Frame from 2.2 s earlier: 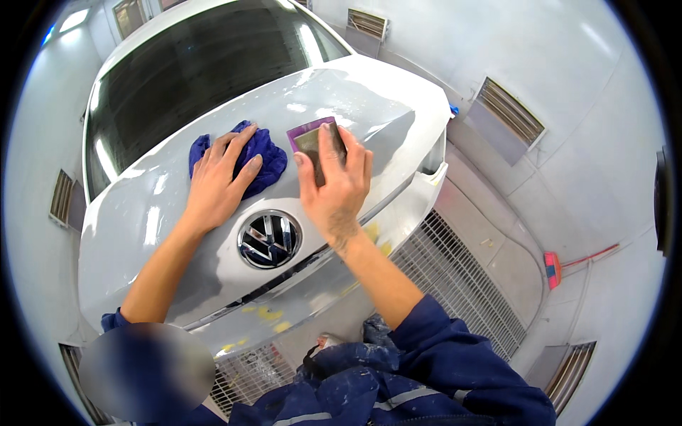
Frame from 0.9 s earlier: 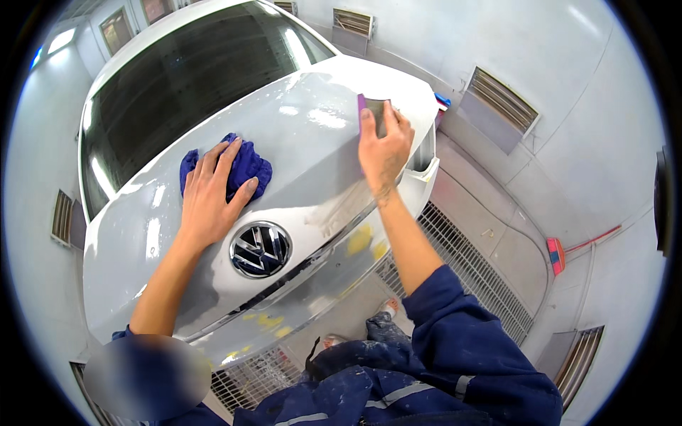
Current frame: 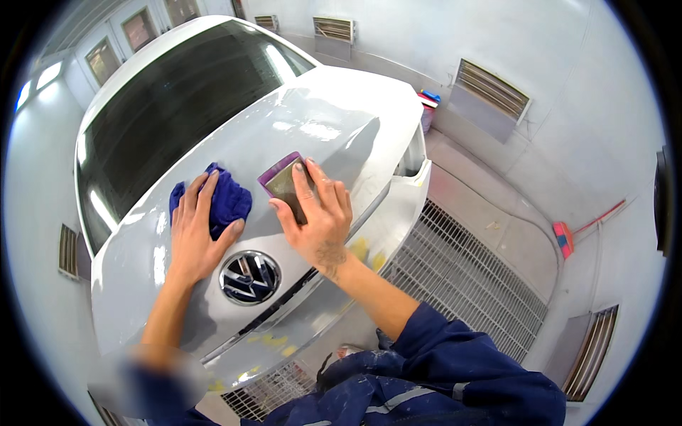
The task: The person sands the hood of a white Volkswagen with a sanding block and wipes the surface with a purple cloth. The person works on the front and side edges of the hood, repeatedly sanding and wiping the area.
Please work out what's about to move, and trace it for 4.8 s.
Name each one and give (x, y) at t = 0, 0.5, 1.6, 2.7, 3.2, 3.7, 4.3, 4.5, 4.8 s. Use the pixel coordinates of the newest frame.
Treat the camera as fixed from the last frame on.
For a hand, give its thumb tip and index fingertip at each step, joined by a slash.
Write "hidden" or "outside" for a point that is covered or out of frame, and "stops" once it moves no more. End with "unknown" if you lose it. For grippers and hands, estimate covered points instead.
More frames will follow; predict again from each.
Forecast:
sanding block with purple sandpaper: (290, 187) (347, 131) (346, 121) (350, 204) (357, 197) (382, 155) (384, 152) (403, 122) (382, 148)
left hand: (236, 226)/(211, 176) (241, 227)/(213, 174) (240, 225)/(212, 175) (238, 227)/(214, 177) (238, 228)/(213, 178) (237, 229)/(213, 178) (237, 231)/(223, 185) stops
right hand: (289, 180)/(311, 154) (337, 130)/(358, 113) (333, 122)/(356, 102) (341, 203)/(352, 180) (348, 191)/(355, 170) (370, 140)/(379, 125) (373, 128)/(381, 116) (385, 109)/(392, 101) (370, 125)/(377, 114)

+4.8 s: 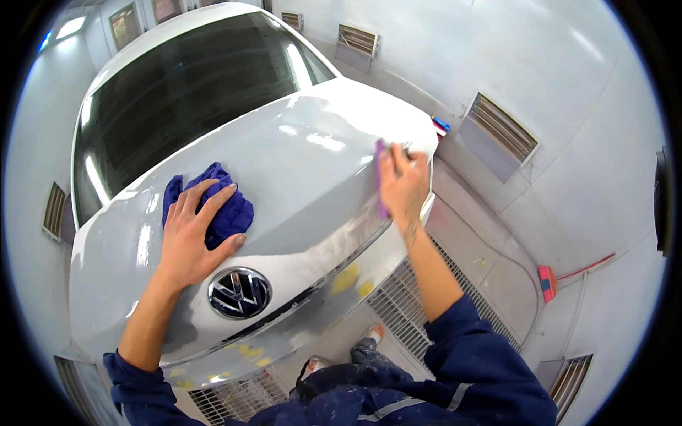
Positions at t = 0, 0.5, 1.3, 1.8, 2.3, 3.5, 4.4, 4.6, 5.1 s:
purple cloth: (209, 207) (206, 215) (192, 207) (192, 210) (193, 210) (141, 244) (127, 260) (124, 261) (210, 241)
sanding block with purple sandpaper: (393, 178) (394, 163) (365, 180) (324, 233) (301, 259) (317, 246) (256, 235) (275, 227) (400, 253)
left hand: (238, 240)/(229, 190) (236, 249)/(226, 221) (229, 223)/(213, 193) (231, 220)/(218, 192) (222, 208)/(219, 191) (155, 244)/(143, 218) (137, 261)/(116, 240) (137, 264)/(115, 244) (236, 262)/(229, 224)
right hand: (386, 153)/(395, 142) (375, 149)/(388, 138) (344, 166)/(361, 147) (306, 224)/(318, 195) (280, 266)/(278, 238) (304, 260)/(297, 236) (253, 252)/(238, 227) (266, 235)/(258, 207) (403, 237)/(416, 227)

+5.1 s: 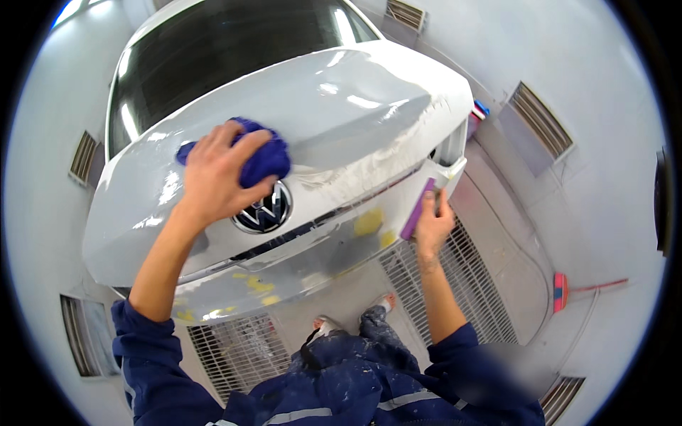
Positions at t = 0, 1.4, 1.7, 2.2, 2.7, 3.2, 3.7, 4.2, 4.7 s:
purple cloth: (240, 154) (347, 149) (337, 158) (332, 177) (329, 183) (334, 183) stops
sanding block with purple sandpaper: (423, 210) (371, 222) (337, 235) (351, 225) (338, 232) (345, 229) (343, 227) (327, 231) (348, 224)
left hand: (261, 179)/(261, 139) (329, 199)/(373, 183) (328, 185)/(356, 180) (315, 201)/(343, 191) (313, 206)/(339, 198) (314, 206)/(347, 196) stops
right hand: (429, 192)/(442, 187) (370, 218)/(391, 216) (335, 228)/(358, 223) (342, 224)/(363, 221) (333, 226)/(354, 222) (343, 222)/(363, 218) (341, 221)/(361, 216) (323, 228)/(341, 223) (342, 222)/(359, 219)

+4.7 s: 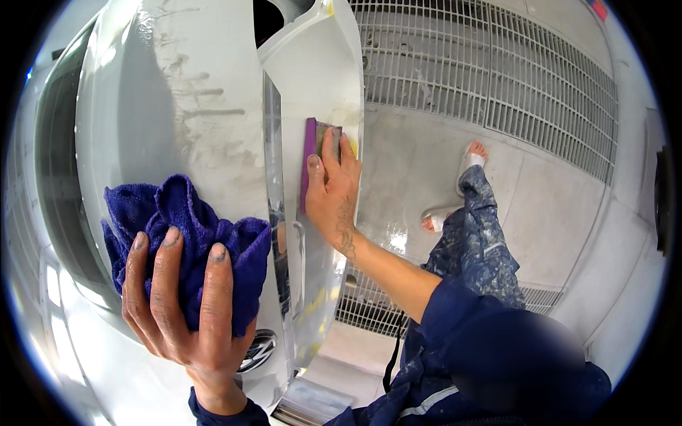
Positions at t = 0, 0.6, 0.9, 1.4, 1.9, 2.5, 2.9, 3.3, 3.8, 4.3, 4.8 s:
purple cloth: (185, 250) (186, 280) (181, 282) (184, 279) (186, 272) (192, 268) (192, 268) (190, 277) (193, 265) (189, 274) (194, 264)
sanding block with purple sandpaper: (322, 165) (316, 200) (313, 205) (317, 190) (317, 233) (321, 131) (326, 153) (314, 162) (313, 154) (312, 231) (324, 183)
left hand: (224, 298)/(214, 250) (244, 316)/(233, 297) (225, 328)/(218, 298) (226, 317)/(219, 294) (231, 312)/(219, 283) (232, 315)/(216, 278) (234, 317)/(217, 279) (234, 323)/(217, 282) (236, 316)/(217, 273) (234, 317)/(216, 278) (234, 311)/(218, 268)
right hand: (312, 175)/(327, 139) (309, 204)/(324, 169) (308, 204)/(320, 166) (307, 201)/(321, 168) (313, 231)/(324, 198) (311, 144)/(333, 108) (305, 166)/(337, 130) (306, 165)/(328, 128) (301, 167)/(323, 128) (301, 222)/(325, 186) (309, 185)/(333, 151)

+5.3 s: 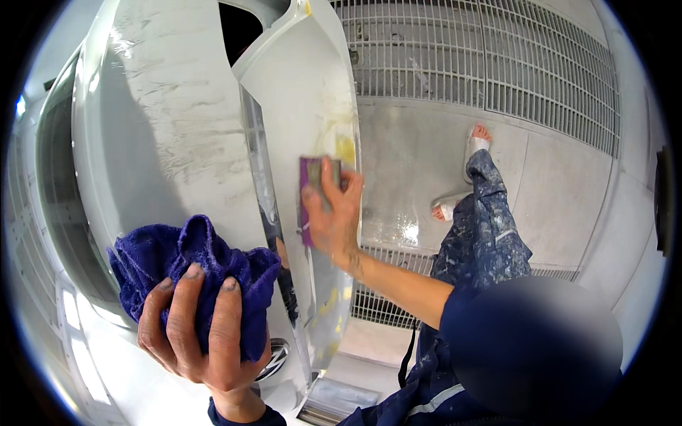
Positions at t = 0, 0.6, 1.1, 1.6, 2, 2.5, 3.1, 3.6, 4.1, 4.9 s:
purple cloth: (193, 281) (188, 285) (195, 275) (135, 194) (118, 102) (137, 85) (142, 82) (140, 74) (138, 78) (135, 78)
sanding block with purple sandpaper: (321, 200) (350, 141) (358, 144) (363, 89) (316, 8) (321, 14) outside outside outside outside
left hand: (238, 323)/(220, 284) (232, 322)/(208, 289) (239, 310)/(219, 276) (177, 221)/(135, 164) (168, 70)/(160, 49) (186, 68)/(171, 28) (195, 73)/(175, 25) (193, 65)/(163, 16) (205, 50)/(171, 13) (194, 40)/(175, 3)
right hand: (309, 185)/(325, 152) (335, 153)/(348, 121) (341, 153)/(354, 122) (344, 90)/(359, 56) (322, 25)/outside (340, 27)/(311, 8) (335, 19)/(303, 3) (336, 19)/(308, 4) (339, 22)/(307, 5) (343, 26)/(310, 7)

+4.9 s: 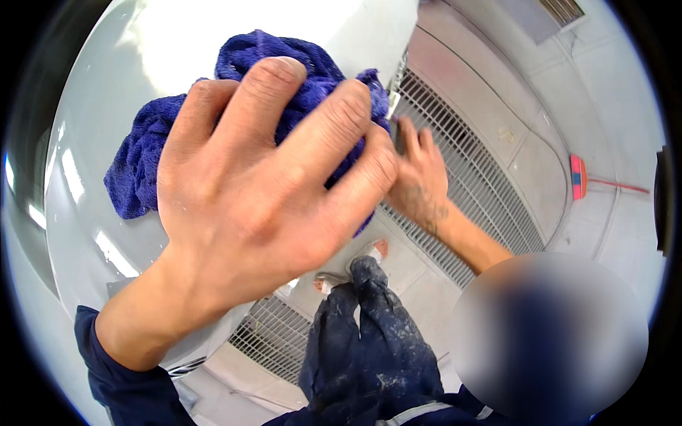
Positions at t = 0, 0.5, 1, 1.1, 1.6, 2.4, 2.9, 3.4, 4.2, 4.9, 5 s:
purple cloth: (250, 122) (263, 110) (265, 119) (265, 118) (276, 114) (308, 138) (311, 136) (300, 135) (322, 127) (267, 119) (270, 121)
sanding block with purple sandpaper: (399, 138) (400, 138) (395, 146) (398, 124) (401, 120) (380, 162) (381, 154) (386, 134) (403, 113) (410, 119) (412, 119)
left hand: (327, 164)/(357, 132) (330, 168)/(362, 113) (313, 171)/(355, 124) (310, 167)/(353, 120) (320, 163)/(366, 118) (245, 193)/(331, 124) (254, 196)/(347, 122) (245, 209)/(327, 116) (294, 188)/(372, 122) (321, 155)/(383, 91) (322, 155)/(384, 91)
right hand: (381, 160)/(378, 127) (384, 161)/(382, 130) (385, 163)/(384, 132) (385, 160)/(383, 129) (392, 154)/(391, 123) (357, 163)/(389, 144) (355, 158)/(388, 138) (387, 130)/(402, 108) (398, 97)/(436, 97) (403, 104)/(440, 105) (401, 109)/(438, 109)

